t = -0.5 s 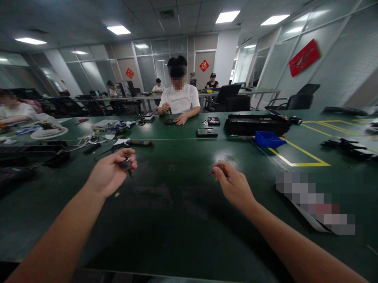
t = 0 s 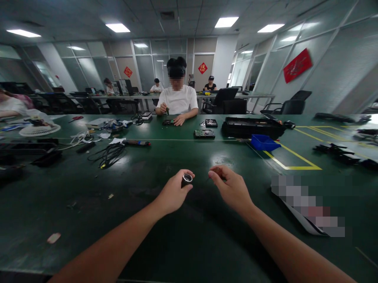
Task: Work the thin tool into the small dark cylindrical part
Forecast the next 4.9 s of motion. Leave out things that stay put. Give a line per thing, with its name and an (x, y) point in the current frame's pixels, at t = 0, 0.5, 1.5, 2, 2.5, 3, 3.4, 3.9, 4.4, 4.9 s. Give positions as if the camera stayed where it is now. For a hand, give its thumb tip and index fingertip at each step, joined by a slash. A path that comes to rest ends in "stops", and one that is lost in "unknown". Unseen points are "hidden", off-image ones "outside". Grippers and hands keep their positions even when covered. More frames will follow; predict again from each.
right hand: (210, 172)/(209, 172) (217, 168)/(213, 167) (213, 173)/(208, 167) (214, 173)/(209, 168) (219, 164)/(217, 169) (216, 167)/(213, 169) (212, 169)/(213, 175) (212, 173)/(208, 175) (211, 171)/(210, 171) (219, 164)/(216, 170)

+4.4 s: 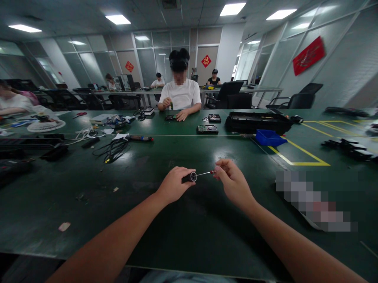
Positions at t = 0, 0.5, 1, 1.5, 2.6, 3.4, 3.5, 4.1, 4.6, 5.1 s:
right hand: (215, 166)/(213, 166) (223, 158)/(219, 164) (215, 164)/(214, 169) (215, 166)/(212, 171) (218, 162)/(215, 164) (219, 162)/(216, 164) (218, 163)/(215, 165) (215, 164)/(213, 166) (221, 162)/(218, 164) (218, 165)/(215, 168)

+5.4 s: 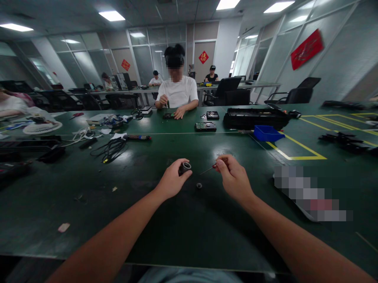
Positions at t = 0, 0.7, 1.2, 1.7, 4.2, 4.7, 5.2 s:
left hand: (189, 171)/(189, 162) (200, 189)/(199, 184) (200, 190)/(198, 185) (183, 165)/(187, 165) unknown
right hand: (218, 160)/(216, 163) (219, 159)/(216, 162) (218, 159)/(216, 162) (218, 160)/(215, 162) (216, 161)/(213, 164) (215, 161)/(213, 164) (213, 161)/(208, 160)

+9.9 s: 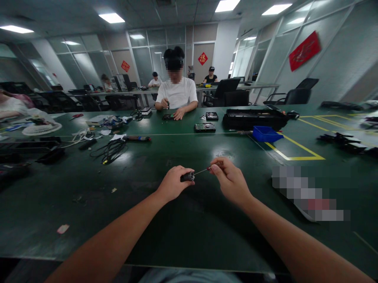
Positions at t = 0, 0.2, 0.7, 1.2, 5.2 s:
small dark cylindrical part: (188, 177) (189, 178) (185, 172) (181, 171) hidden
left hand: (193, 183)/(195, 171) (193, 184)/(195, 172) (191, 177)/(191, 168) (188, 172)/(188, 171) unknown

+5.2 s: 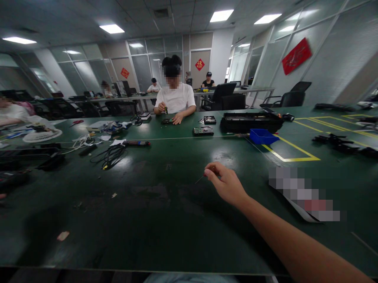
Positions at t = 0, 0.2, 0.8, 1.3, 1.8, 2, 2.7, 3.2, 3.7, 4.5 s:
small dark cylindrical part: hidden (39, 179) (175, 169) (183, 181) (185, 179) stops
right hand: (206, 171)/(205, 172) (205, 171)/(204, 170) (206, 172)/(205, 168) (203, 174)/(205, 176) (211, 168)/(208, 166) (209, 171)/(206, 167) (209, 168)/(207, 168) (208, 173)/(207, 172) (211, 168)/(205, 172) (213, 162)/(211, 166)

